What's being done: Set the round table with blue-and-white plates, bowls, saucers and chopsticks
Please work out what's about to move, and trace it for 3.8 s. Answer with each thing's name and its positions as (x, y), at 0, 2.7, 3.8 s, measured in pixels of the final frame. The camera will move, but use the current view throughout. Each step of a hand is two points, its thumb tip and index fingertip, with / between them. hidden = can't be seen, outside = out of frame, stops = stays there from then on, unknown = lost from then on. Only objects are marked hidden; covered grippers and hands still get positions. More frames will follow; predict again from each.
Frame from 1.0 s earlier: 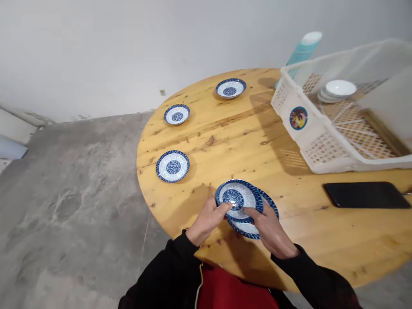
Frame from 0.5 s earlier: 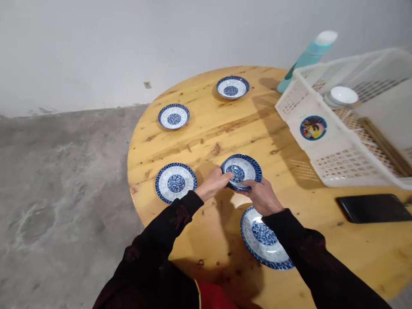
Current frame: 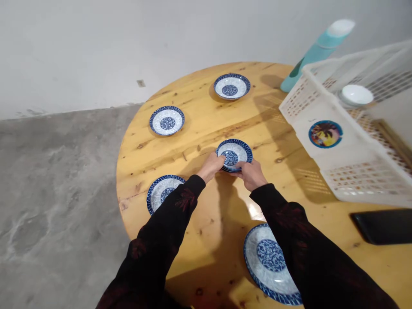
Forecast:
left hand: (226, 157)/(225, 160) (271, 246)/(282, 244) (249, 238)/(255, 244)

